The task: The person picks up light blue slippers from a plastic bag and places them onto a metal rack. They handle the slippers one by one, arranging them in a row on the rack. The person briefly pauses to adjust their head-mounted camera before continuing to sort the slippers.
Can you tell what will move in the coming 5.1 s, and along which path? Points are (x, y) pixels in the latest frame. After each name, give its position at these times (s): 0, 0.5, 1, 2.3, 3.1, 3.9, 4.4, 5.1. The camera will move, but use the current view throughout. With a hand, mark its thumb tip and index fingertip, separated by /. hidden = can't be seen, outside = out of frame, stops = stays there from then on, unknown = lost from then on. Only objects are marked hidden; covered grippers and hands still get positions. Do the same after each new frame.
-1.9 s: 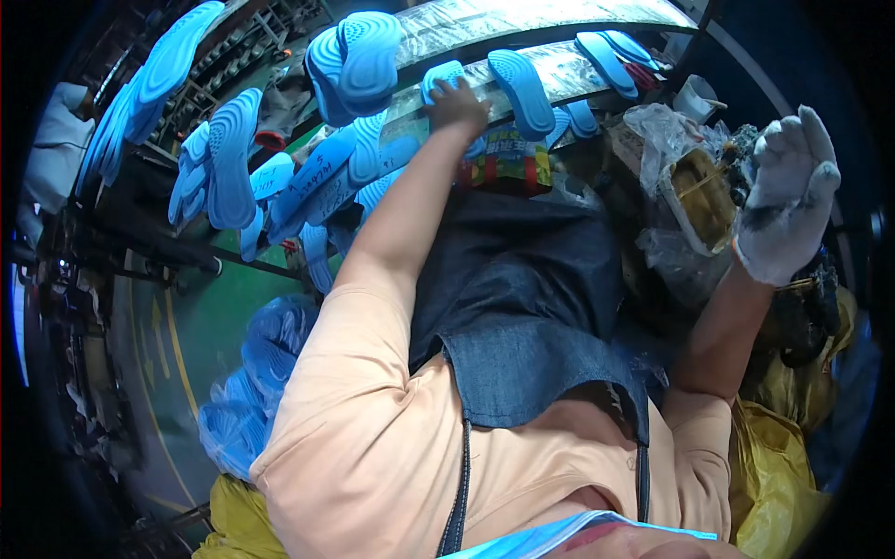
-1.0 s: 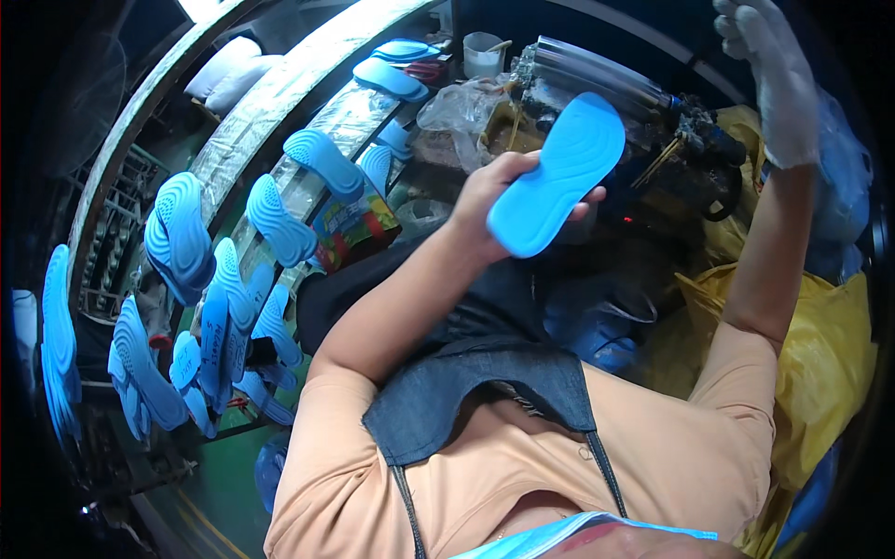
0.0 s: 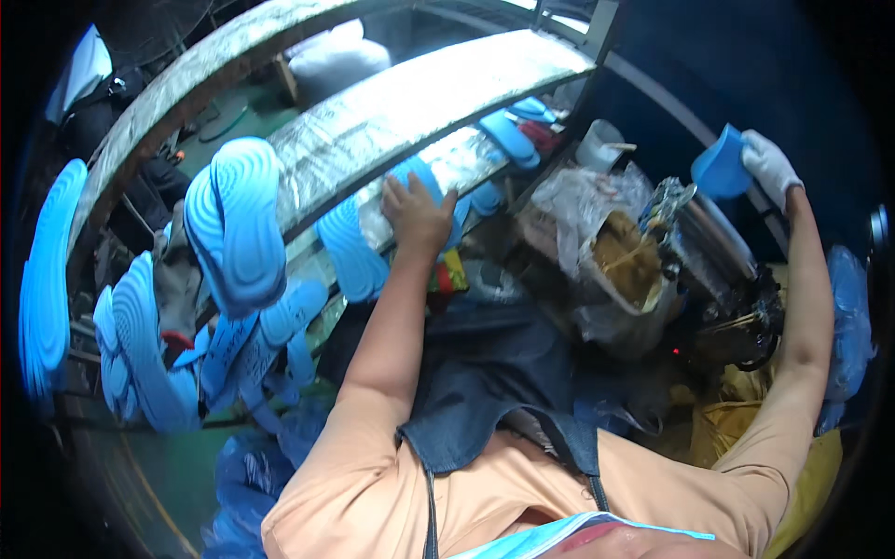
light blue insole: (722, 165) outside outside hidden hidden hidden hidden hidden
light blue insole: (424, 193) (424, 193) (424, 193) (424, 193) outside outside hidden hidden
light blue insole: (351, 249) (351, 249) (351, 249) (351, 249) (351, 249) (363, 247) (682, 300) (721, 202)
left hand: (453, 194)/(406, 175) (457, 207)/(409, 184) (445, 209)/(405, 183) (370, 223)/(332, 214) (367, 240)/(327, 217) (378, 229)/(369, 214) (663, 265)/(681, 285) (467, 202)/(425, 181)
right hand: (744, 155)/(735, 150) outside outside (703, 209)/(695, 205) outside (655, 22)/outside (743, 187)/(736, 155) (729, 208)/(720, 201)

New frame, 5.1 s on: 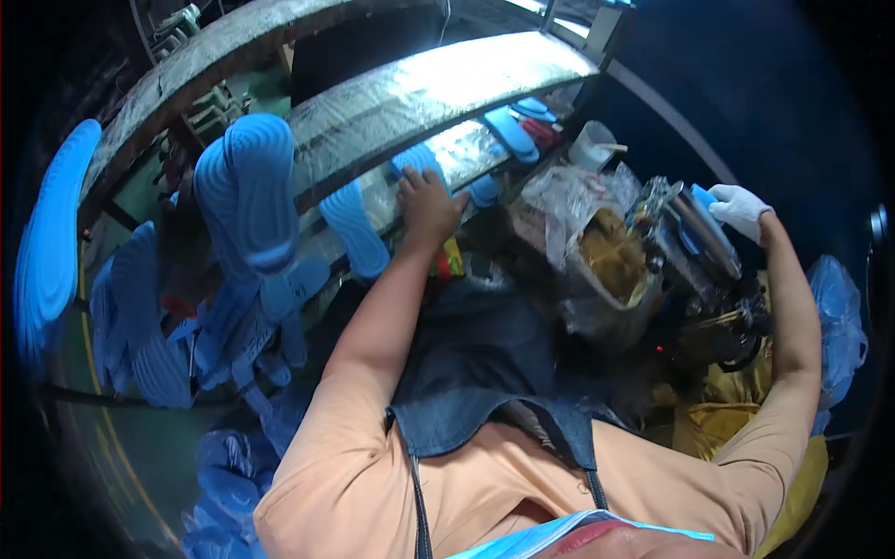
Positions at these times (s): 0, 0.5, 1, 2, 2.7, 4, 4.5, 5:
light blue insole: (706, 204) outside outside hidden hidden hidden hidden hidden
light blue insole: (424, 179) (424, 179) (424, 179) (639, 292) (699, 217) outside hidden hidden
light blue insole: (352, 228) (352, 228) (352, 228) (352, 228) (352, 228) (352, 210) (622, 303) (666, 254)
left hand: (463, 192)/(425, 170) (455, 198)/(418, 175) (460, 200)/(423, 176) (623, 277)/(649, 279) (370, 210)/(337, 195) (359, 208)/(336, 192) (629, 274)/(659, 296) (497, 222)/(478, 199)
right hand: (715, 210)/(706, 204) outside outside (712, 175)/(711, 148) (700, 202)/(695, 199) (529, 4)/outside (716, 155)/(716, 116) (694, 207)/(685, 205)

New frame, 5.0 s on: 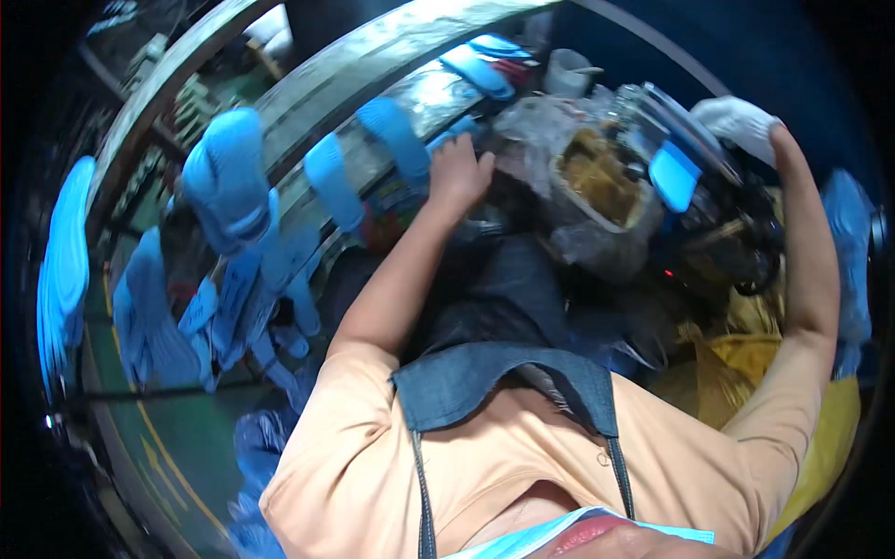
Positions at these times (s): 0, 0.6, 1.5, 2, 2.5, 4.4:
light blue insole: (673, 175) (673, 10) (253, 7) stops
light blue insole: (393, 136) (393, 136) (393, 136) (651, 234) outside outside
light blue insole: (333, 182) (333, 182) (333, 182) (333, 182) (333, 182) (540, 194)
left hand: (489, 158)/(467, 139) (448, 142)/(406, 125) (435, 143)/(407, 126) (597, 218)/(650, 197) (477, 167)/(455, 145) (501, 189)/(553, 173)
right hand: (695, 120)/(685, 120) (704, 1)/outside outside (733, 58)/(720, 37) (700, 124)/(687, 120) (703, 22)/(691, 6)

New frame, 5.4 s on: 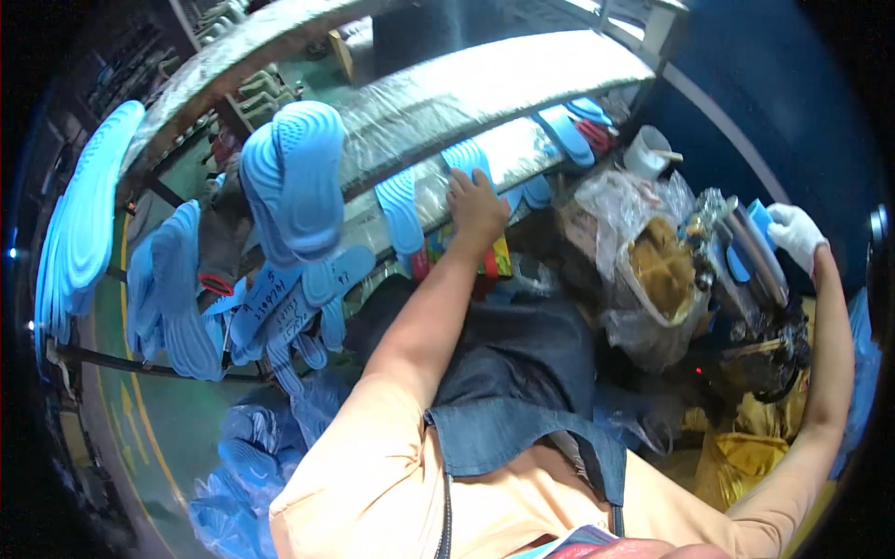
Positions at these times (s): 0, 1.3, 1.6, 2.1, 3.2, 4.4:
light blue insole: (757, 231) outside stops
light blue insole: (471, 170) (467, 178) (589, 253) (708, 308) outside outside
light blue insole: (400, 210) (400, 210) (400, 210) (400, 210) (400, 210) (570, 254)
left hand: (502, 199)/(471, 171) (485, 199)/(468, 171) (559, 250)/(599, 219) (680, 293)/(698, 302) (416, 204)/(406, 194) (548, 258)/(590, 229)
right hand: (772, 229)/(767, 225) outside (759, 75)/(742, 53) (784, 210)/(778, 192) outside (788, 101)/(768, 75)

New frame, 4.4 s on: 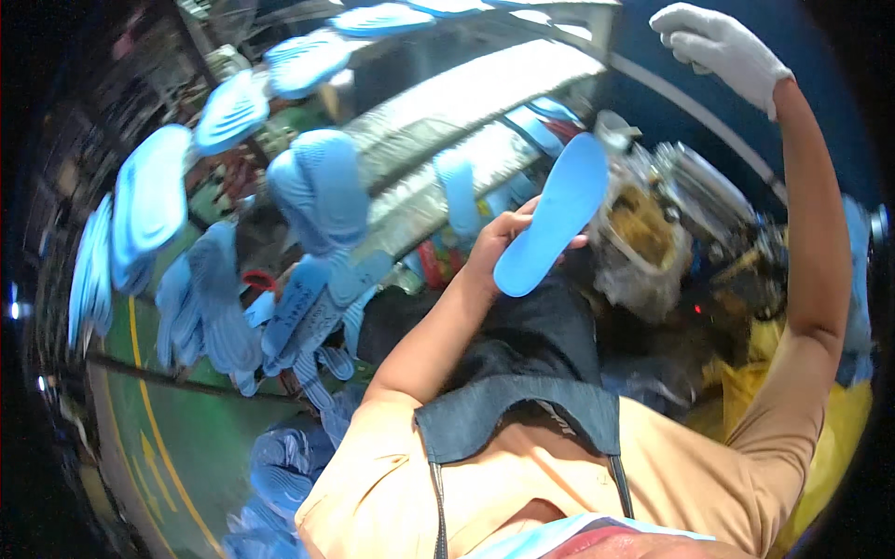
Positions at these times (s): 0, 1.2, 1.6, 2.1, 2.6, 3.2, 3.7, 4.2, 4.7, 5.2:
light blue insole: (554, 215) hidden (710, 171) (694, 157) (649, 23) outside outside hidden hidden hidden
light blue insole: (457, 191) (457, 191) (457, 191) (457, 191) (457, 191) (457, 191) (457, 191) (536, 197) (674, 243) (694, 211)
left hand: (537, 219)/(567, 195) (489, 195)/(468, 175) (479, 203)/(460, 183) (478, 204)/(458, 182) (477, 204)/(459, 185) (487, 208)/(467, 190) (485, 209)/(466, 188) (516, 187)/(535, 173) (662, 214)/(686, 235) (576, 247)/(583, 250)
right hand: (682, 48)/(666, 35) (727, 181)/(719, 177) (712, 190)/(694, 175) (706, 171)/(696, 164) outside outside outside (671, 48)/(676, 32) (723, 144)/(718, 127) (708, 176)/(700, 177)

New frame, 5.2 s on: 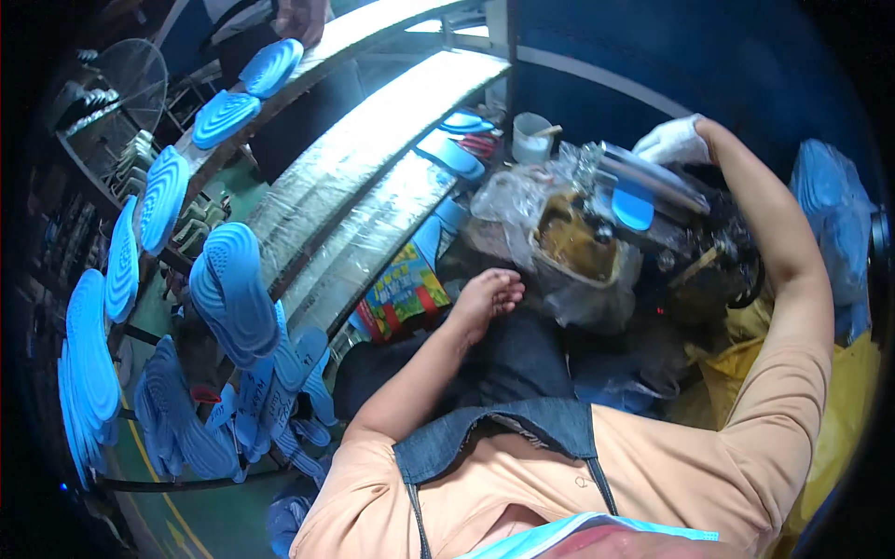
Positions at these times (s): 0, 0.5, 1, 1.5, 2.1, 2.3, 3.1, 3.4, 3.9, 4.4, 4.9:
light blue insole: (632, 205) (530, 1) outside (444, 1) hidden hidden hidden hidden hidden hidden hidden
right hand: (641, 163)/(633, 164) outside outside outside (529, 433)/(524, 405) (562, 479)/(561, 450) (608, 495)/(617, 477) (611, 478)/(622, 462) (585, 468)/(585, 439) (543, 440)/(542, 409) (641, 508)/(646, 480)

